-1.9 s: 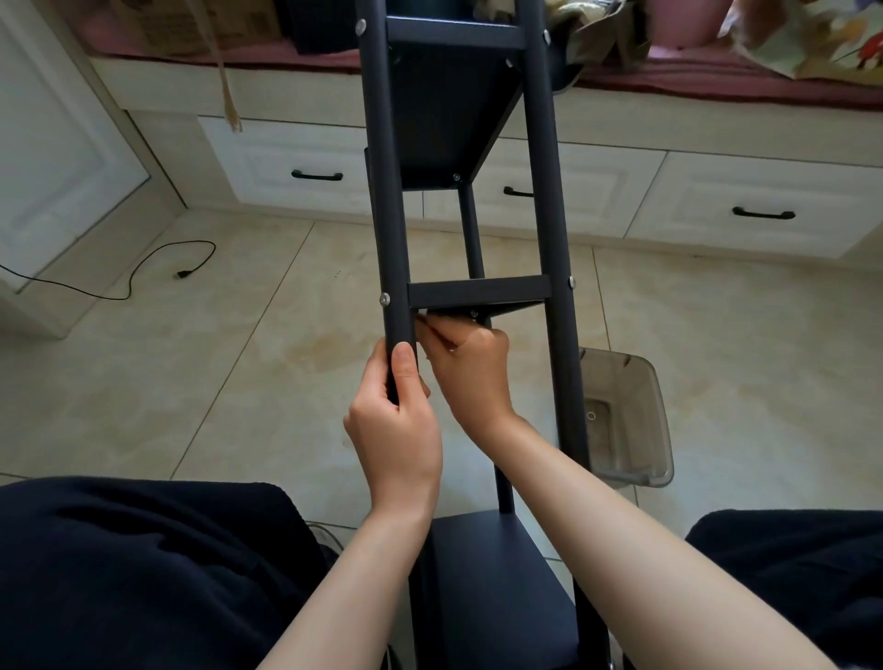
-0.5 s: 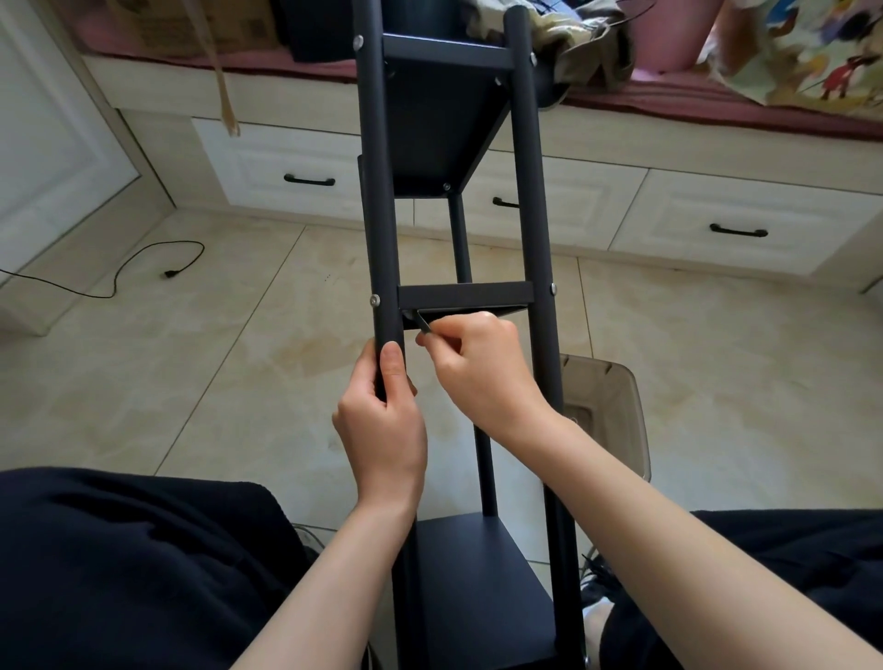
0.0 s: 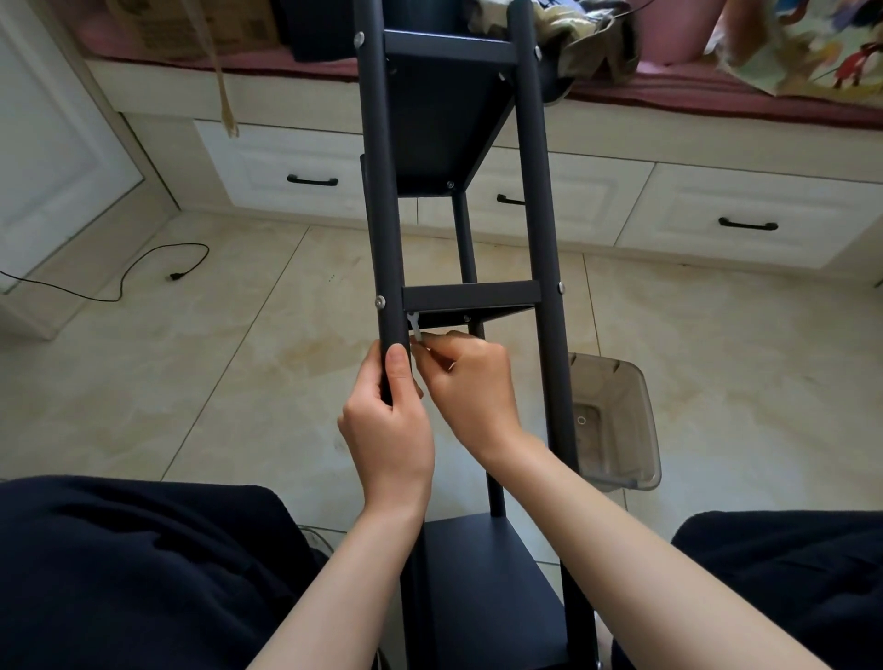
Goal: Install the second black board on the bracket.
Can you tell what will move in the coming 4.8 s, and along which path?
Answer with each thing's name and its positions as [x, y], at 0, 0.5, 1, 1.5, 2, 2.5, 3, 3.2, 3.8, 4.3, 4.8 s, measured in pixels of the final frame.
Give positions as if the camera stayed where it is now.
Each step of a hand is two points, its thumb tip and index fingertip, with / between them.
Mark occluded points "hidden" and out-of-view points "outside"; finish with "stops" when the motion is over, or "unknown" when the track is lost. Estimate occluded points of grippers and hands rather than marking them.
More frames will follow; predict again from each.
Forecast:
black three-tier shelf rack: [462, 303] [460, 302] [463, 301] [461, 305] [466, 303] [450, 291] [466, 281] [459, 289] [473, 290] [474, 275] [464, 276]
small silver wrench: [418, 333] [428, 332] [438, 331] [529, 303] [549, 199] [520, 142] [521, 124] [496, 132] [472, 128] [455, 129] [502, 218]
left hand: [388, 345]/[406, 359] [388, 345]/[413, 370] [388, 344]/[416, 377] [393, 343]/[418, 352] [408, 343]/[418, 362] [379, 333]/[391, 370] [363, 306]/[373, 301] [361, 327]/[340, 294] [509, 372]/[497, 364] [479, 362]/[466, 342] [454, 351]/[440, 333]
right hand: [417, 342]/[413, 357] [403, 331]/[409, 355] [438, 343]/[437, 357] [533, 321]/[530, 345] [539, 222]/[526, 233] [515, 171]/[491, 179] [510, 162]/[489, 170] [489, 177]/[470, 184] [459, 164]/[445, 173] [454, 164]/[435, 176] [493, 245]/[481, 256]

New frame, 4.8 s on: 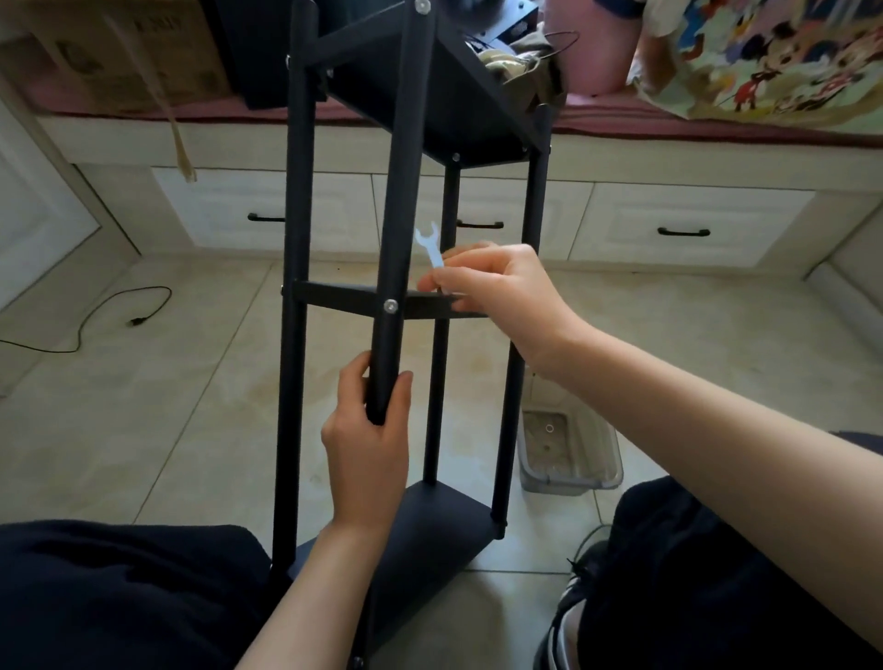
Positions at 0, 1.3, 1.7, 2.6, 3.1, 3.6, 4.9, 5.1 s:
small silver wrench: [433, 250] [392, 330] [400, 326] [378, 329] [368, 331] [375, 337] hidden hidden
left hand: [404, 373]/[389, 358] [379, 363]/[372, 336] [387, 361]/[379, 339] [378, 365]/[362, 331] [357, 362]/[348, 332] [353, 362]/[343, 335] [360, 366]/[345, 332] [360, 365]/[346, 331]
right hand: [428, 275]/[418, 285] [398, 339]/[379, 356] [405, 332]/[386, 345] [380, 321]/[379, 323] [366, 344]/[359, 341] [375, 351]/[362, 361] [363, 327]/[364, 322] [364, 323]/[366, 318]

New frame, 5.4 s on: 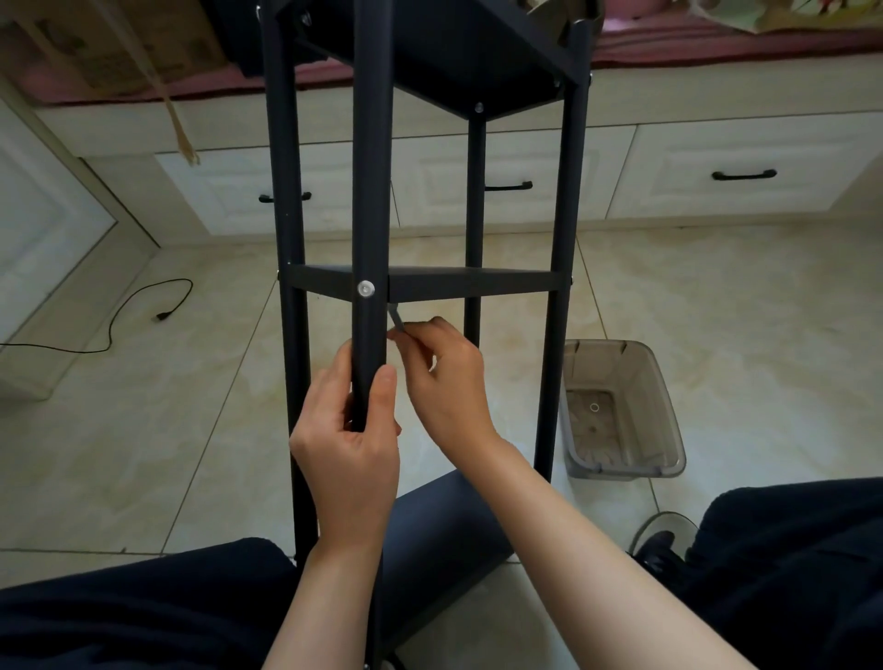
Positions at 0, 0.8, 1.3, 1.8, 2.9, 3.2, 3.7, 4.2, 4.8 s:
small silver wrench: [396, 318] [411, 314] [409, 311] [393, 310] [395, 315] [429, 333] [561, 351] [597, 389] [609, 431]
left hand: [386, 366]/[372, 332] [396, 367]/[380, 326] [394, 366]/[379, 331] [383, 363]/[363, 326] [386, 363]/[370, 329] [395, 363]/[380, 332] [397, 369]/[378, 334] [398, 368]/[382, 337] [410, 373]/[389, 336]
right hand: [402, 333]/[389, 333] [420, 322]/[400, 328] [417, 321]/[404, 306] [400, 322]/[394, 308] [403, 334]/[392, 323] [441, 354]/[430, 347] [569, 369]/[559, 378] [609, 396]/[609, 408] [592, 353]/[583, 367]

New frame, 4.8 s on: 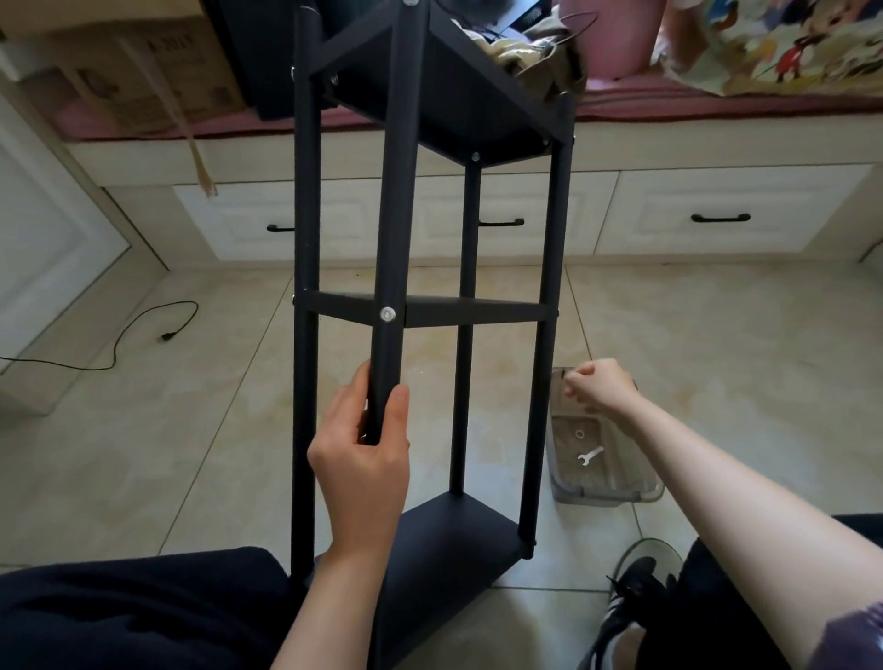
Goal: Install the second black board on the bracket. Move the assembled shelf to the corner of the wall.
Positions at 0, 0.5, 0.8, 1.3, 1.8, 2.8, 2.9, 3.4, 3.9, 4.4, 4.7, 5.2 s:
black three-tier shelf rack: [425, 311] [422, 314] [427, 315] [430, 306] [430, 319] [432, 361] [430, 365] [428, 361] [425, 229] [418, 139] [416, 130] [421, 56]
left hand: [399, 391]/[382, 358] [388, 395]/[371, 368] [383, 399]/[372, 369] [341, 396]/[332, 380] [333, 412]/[331, 395] [276, 356]/[276, 350] [258, 318]/[231, 275] [201, 145]/[205, 147] [266, 47]/[279, 48] [290, 60]/[286, 41] [292, 41]/[315, 115] outside/[295, 84]
right hand: [574, 380]/[565, 393] [547, 301]/[560, 276] [548, 304]/[559, 274] [548, 277]/[560, 252] [546, 304]/[563, 277] [577, 353]/[581, 363] [575, 338]/[573, 305] [590, 99]/[595, 97] [529, 54]/[524, 47] [516, 57]/[525, 35] [521, 57]/[533, 90] [550, 2]/[562, 47]

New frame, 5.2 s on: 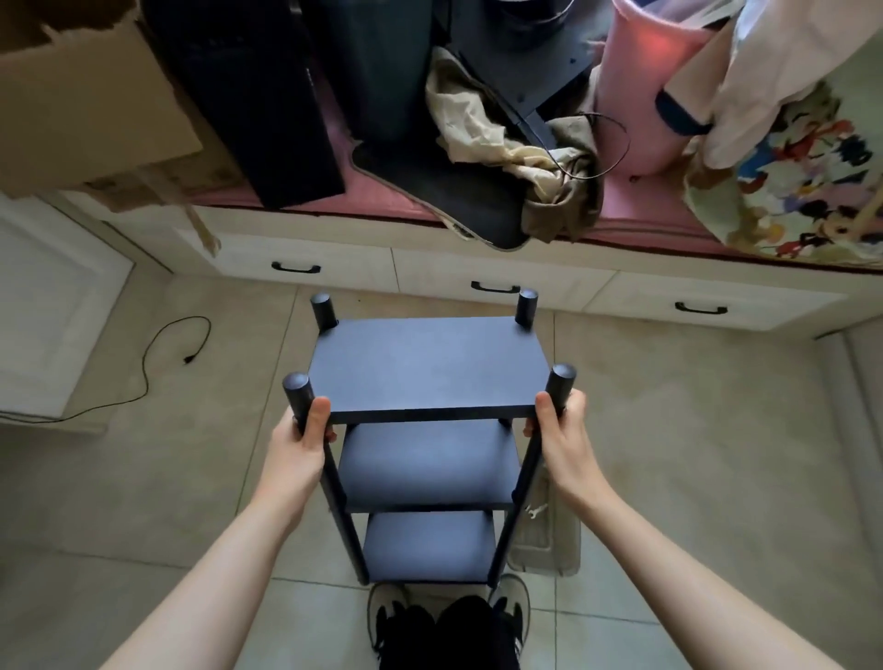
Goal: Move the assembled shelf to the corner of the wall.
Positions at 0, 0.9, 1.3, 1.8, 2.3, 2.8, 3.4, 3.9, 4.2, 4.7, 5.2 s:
black three-tier shelf rack: [429, 461] hidden hidden hidden hidden hidden outside outside outside outside outside

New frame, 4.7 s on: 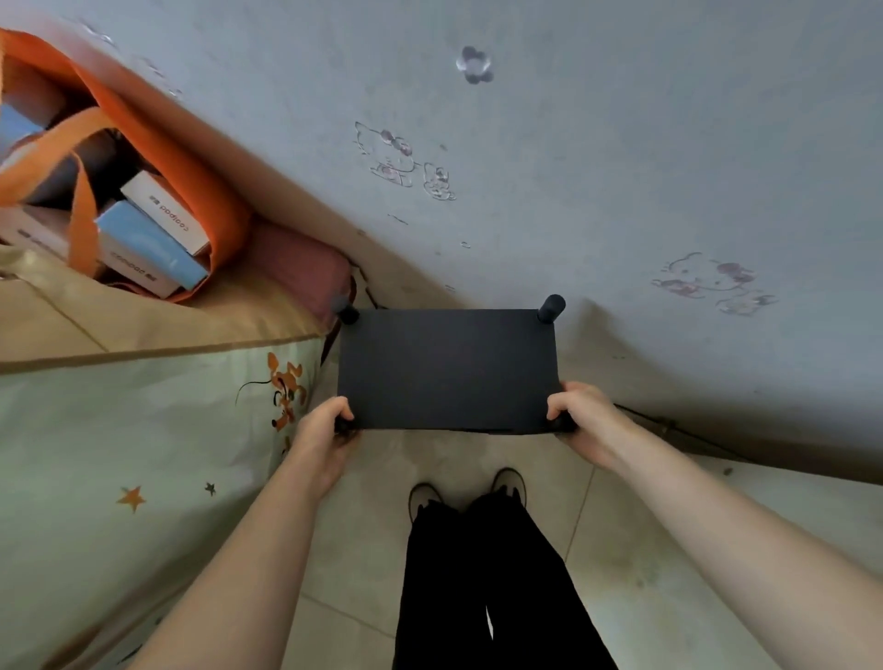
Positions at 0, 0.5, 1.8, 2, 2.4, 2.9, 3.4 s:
black three-tier shelf rack: [448, 373] [446, 380] [446, 360] [441, 344] [425, 331] stops
left hand: [352, 422]/[347, 412] [361, 422]/[371, 398] [372, 296]/[347, 292] [371, 278]/[347, 270] [361, 273]/[337, 254] [354, 280]/[338, 250] [351, 298]/[335, 276]
right hand: [553, 422]/[536, 403] [540, 437]/[531, 399] [528, 338]/[522, 337] [527, 325]/[516, 328] [513, 322]/[503, 327] [496, 329]/[500, 326] [507, 342]/[508, 330]

